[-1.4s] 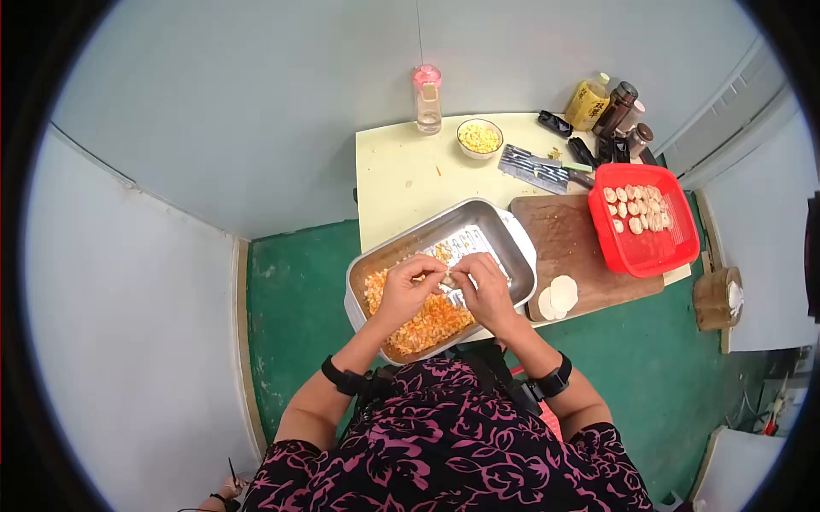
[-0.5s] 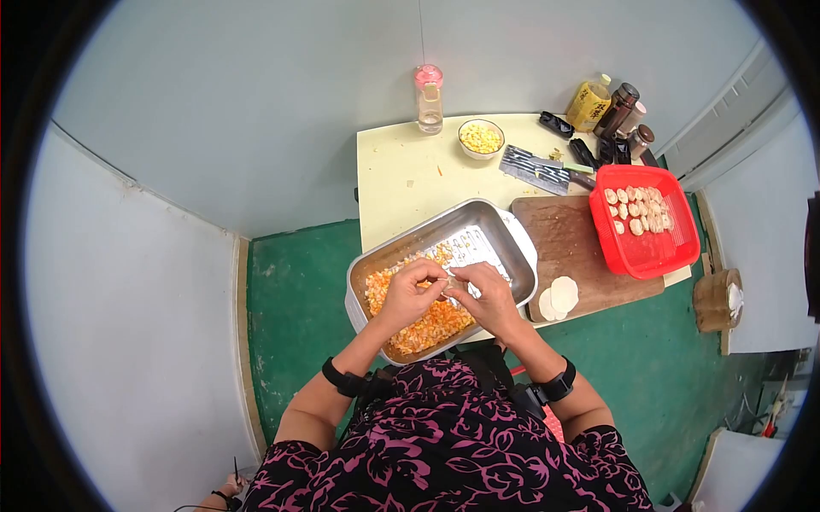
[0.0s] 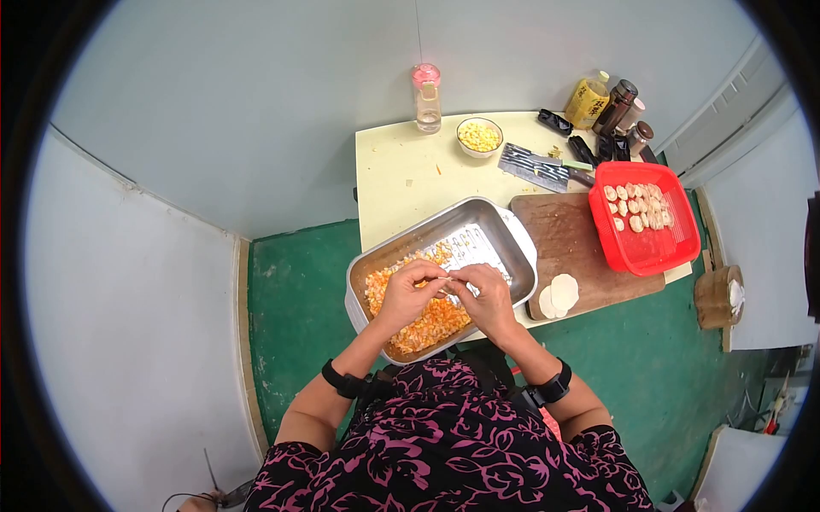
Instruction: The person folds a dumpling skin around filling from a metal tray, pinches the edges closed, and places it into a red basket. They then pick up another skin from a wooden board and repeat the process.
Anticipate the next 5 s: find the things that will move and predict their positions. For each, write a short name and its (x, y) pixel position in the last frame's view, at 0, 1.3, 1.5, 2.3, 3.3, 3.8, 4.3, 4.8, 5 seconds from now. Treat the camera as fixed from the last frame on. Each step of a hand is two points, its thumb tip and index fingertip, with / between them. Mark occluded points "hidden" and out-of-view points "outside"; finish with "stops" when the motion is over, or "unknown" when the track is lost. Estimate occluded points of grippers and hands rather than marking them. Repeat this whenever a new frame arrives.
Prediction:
left hand: (441, 280)/(447, 276) (442, 276)/(445, 276) (445, 278)/(450, 276) (445, 281)/(451, 278) (445, 280)/(449, 277) (444, 282)/(449, 279) (444, 284)/(448, 282) (444, 286)/(447, 274) (451, 294)/(454, 269)

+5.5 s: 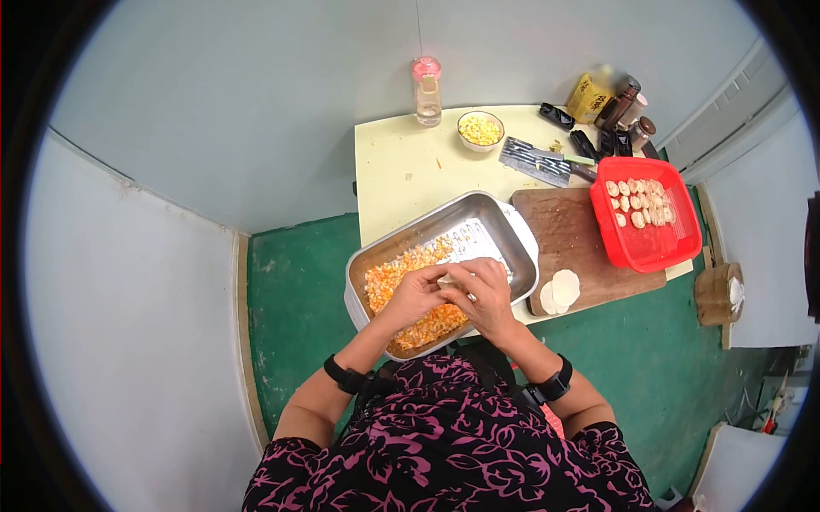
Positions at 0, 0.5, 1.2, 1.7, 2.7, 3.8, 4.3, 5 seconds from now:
folded dumpling: (445, 280) (440, 283) (440, 279) (446, 283) (557, 264) (633, 227) (633, 229) (615, 242)
left hand: (452, 292)/(461, 269) (450, 294)/(458, 272) (447, 290)/(454, 265) (453, 298)/(458, 269) (564, 278)/(564, 249) (562, 264)/(555, 250) (564, 267)/(555, 253) (562, 273)/(553, 260)
right hand: (449, 289)/(450, 271) (438, 296)/(443, 271) (456, 293)/(460, 274) (462, 288)/(461, 276) (576, 271)/(582, 262) (639, 225)/(640, 227) (636, 232)/(642, 235) (617, 240)/(624, 245)

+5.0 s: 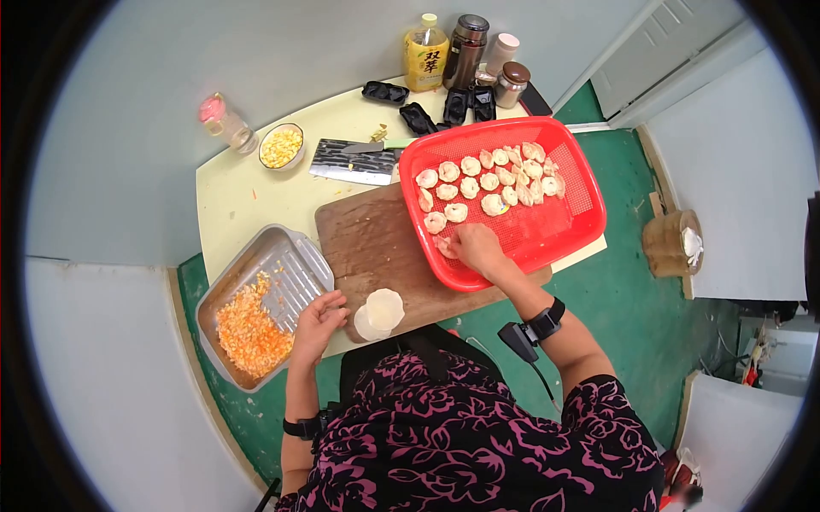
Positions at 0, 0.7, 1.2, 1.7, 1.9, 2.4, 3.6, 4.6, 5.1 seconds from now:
folded dumpling: (446, 246) (474, 217) (474, 211) stops
right hand: (442, 246)/(459, 249) (483, 215)/(488, 217) (484, 208)/(487, 212) (504, 205)/(506, 201) (500, 202)/(501, 197) (493, 206)/(501, 198) (497, 203)/(501, 195) (495, 201)/(501, 195) (477, 204)/(487, 207)

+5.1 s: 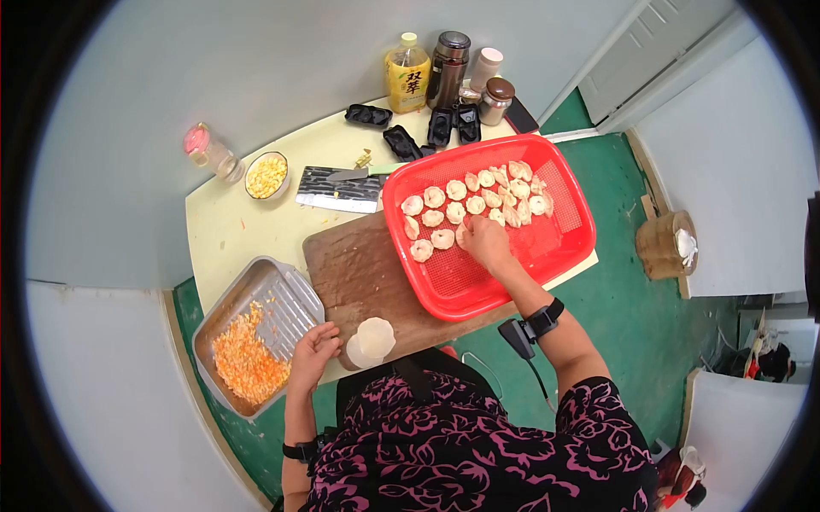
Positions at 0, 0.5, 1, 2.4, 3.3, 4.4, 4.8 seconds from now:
round dumpling skin: (375, 338) (375, 338) (375, 338) (371, 337) (355, 354) (373, 334) (380, 338)
right hand: (464, 229)/(474, 231) (466, 229)/(475, 232) (443, 243)/(447, 234) (370, 335)/(375, 316) (362, 348)/(365, 339) (380, 337)/(379, 324) (385, 342)/(382, 339)

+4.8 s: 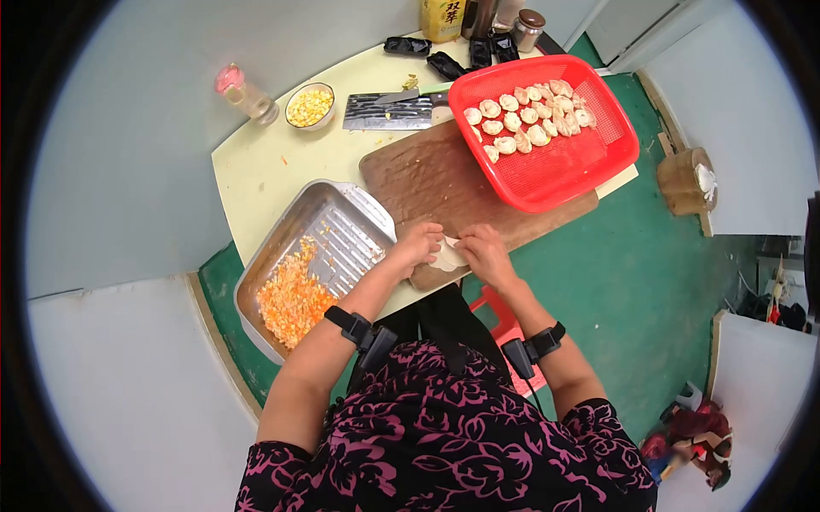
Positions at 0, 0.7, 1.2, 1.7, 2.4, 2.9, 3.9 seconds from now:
round dumpling skin: (443, 257) (445, 253) (446, 241) (448, 244) (451, 249) (429, 262) (278, 332)
round dumpling skin: (452, 250) (457, 237) (446, 228) (453, 235) (484, 236) (440, 236) (440, 236)
left hand: (436, 238)/(440, 230) (440, 236)/(436, 233) (446, 228)/(447, 224) (450, 239)/(450, 222) (448, 249)/(452, 234) (388, 217)/(430, 228) (255, 333)/(265, 321)
right hand: (463, 249)/(461, 245) (469, 232)/(472, 220) (451, 247)/(453, 226) (462, 234)/(458, 229) (502, 219)/(494, 221) (427, 243)/(419, 246) (319, 333)/(320, 302)

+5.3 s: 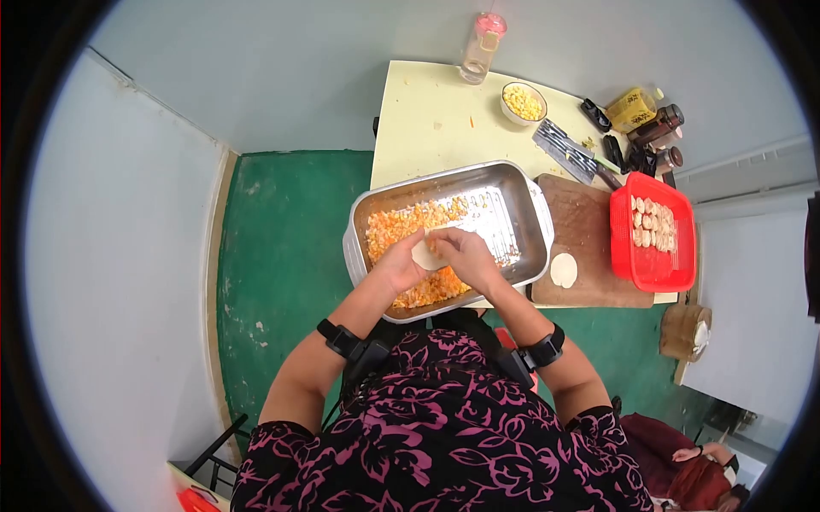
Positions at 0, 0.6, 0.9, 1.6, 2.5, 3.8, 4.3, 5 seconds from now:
round dumpling skin: (429, 252) (429, 256) (429, 253) (426, 260) (375, 236) (422, 246) (405, 241) (412, 242)
left hand: (421, 229)/(442, 232) (424, 235)/(441, 234) (422, 235)/(439, 234) (421, 239)/(437, 239) (366, 221)/(380, 218) (417, 227)/(430, 227) (397, 225)/(412, 226) (405, 225)/(420, 226)
right hand: (440, 244)/(433, 236) (446, 244)/(437, 241) (450, 238)/(447, 235) (450, 256)/(443, 245) (448, 276)/(449, 269) (436, 247)/(435, 239) (462, 261)/(455, 256) (461, 261)/(461, 239)

